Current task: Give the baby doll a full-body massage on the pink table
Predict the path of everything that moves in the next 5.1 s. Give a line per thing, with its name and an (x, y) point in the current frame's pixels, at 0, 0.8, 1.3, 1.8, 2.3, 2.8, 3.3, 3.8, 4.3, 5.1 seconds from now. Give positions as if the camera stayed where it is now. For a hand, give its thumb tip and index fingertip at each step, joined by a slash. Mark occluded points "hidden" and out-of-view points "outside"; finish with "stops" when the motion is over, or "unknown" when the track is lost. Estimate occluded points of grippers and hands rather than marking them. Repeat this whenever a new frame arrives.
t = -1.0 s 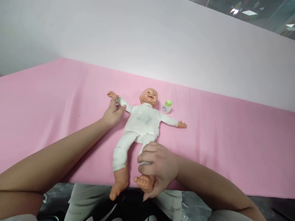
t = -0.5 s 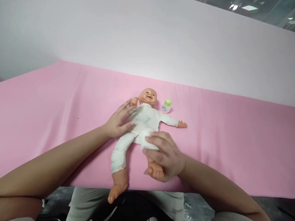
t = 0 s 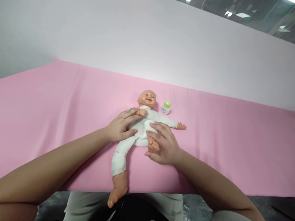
left hand: (137, 130)/(142, 116) (136, 126)/(140, 110) (136, 124)/(139, 109) (122, 106)/(121, 99) (138, 130)/(142, 114) (128, 112)/(123, 98) (129, 115)/(127, 100) (137, 129)/(141, 115) (119, 106)/(116, 103) (139, 132)/(142, 114)
right hand: (145, 156)/(147, 134) (140, 172)/(141, 153) (143, 159)/(142, 140) (141, 215)/(141, 181) (148, 142)/(150, 126) (139, 191)/(139, 162) (142, 192)/(140, 164) (148, 143)/(148, 128) (142, 209)/(142, 174) (147, 143)/(149, 124)

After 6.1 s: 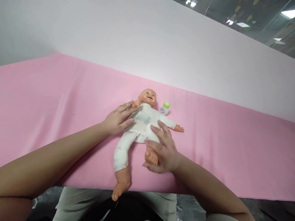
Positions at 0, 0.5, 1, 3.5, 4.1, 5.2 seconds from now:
baby doll with white cloth body: (142, 126) (141, 125) (142, 126) (140, 125) (144, 122) (148, 123)
left hand: (133, 120)/(137, 108) (132, 116)/(134, 106) (119, 105)/(116, 100) unknown
right hand: (143, 165)/(144, 144) (138, 170)/(141, 146) (133, 211)/(136, 178) (153, 128)/(151, 125) (151, 129)/(154, 121) (154, 140)/(154, 119)

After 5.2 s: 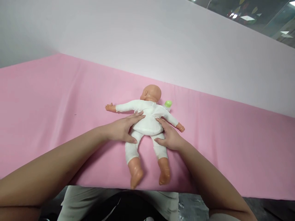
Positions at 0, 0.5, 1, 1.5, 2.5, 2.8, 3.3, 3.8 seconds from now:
baby doll with white cloth body: (149, 122) (147, 122) (146, 122) (145, 123) (146, 126) (146, 126) (147, 129) (148, 129)
left hand: (136, 141)/(145, 115) (146, 138)/(149, 121) (139, 123)/(138, 113) (144, 138)/(142, 137) (142, 130)/(146, 131) (142, 128)/(148, 124) (144, 129)/(147, 123) (145, 132)/(150, 116)
right hand: (156, 139)/(155, 118) (150, 137)/(153, 120) (151, 137)/(150, 125) (148, 140)/(145, 138) (150, 133)/(146, 130) (151, 130)/(148, 123) (151, 129)/(149, 122) (150, 132)/(150, 116)

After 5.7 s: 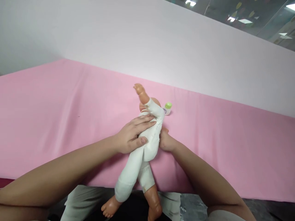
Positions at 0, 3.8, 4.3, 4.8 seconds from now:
baby doll with white cloth body: (150, 136) (153, 148) (153, 148) (151, 137)
left hand: (147, 140)/(156, 122) (147, 146)/(155, 132) (150, 144)/(157, 129) unknown

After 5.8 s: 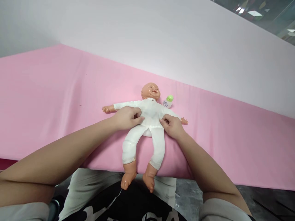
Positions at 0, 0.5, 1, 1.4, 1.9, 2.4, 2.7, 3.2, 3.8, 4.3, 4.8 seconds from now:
left hand: (143, 118)/(136, 120) (143, 112)/(136, 116) (145, 85)/(145, 85) (150, 85)/(147, 84) (150, 88)/(149, 84) (146, 89)/(147, 84) (149, 90)/(146, 84) (146, 87)/(147, 84) (148, 88)/(146, 84) (147, 87)/(147, 85) (150, 90)/(147, 84)
right hand: (160, 120)/(164, 124) (157, 119)/(157, 121) (152, 92)/(158, 84) unknown

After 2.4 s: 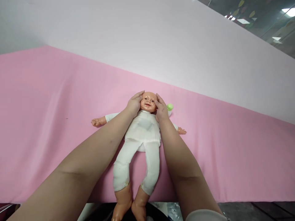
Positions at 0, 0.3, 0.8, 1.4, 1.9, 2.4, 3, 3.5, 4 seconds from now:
right hand: (155, 100)/(156, 94) (151, 98)/(154, 93) (155, 97)/(154, 94) (149, 98)/(153, 93) (155, 96)/(154, 93) (150, 98)/(155, 93) (154, 99)/(155, 94) (151, 98)/(155, 95) (155, 99)/(155, 93)

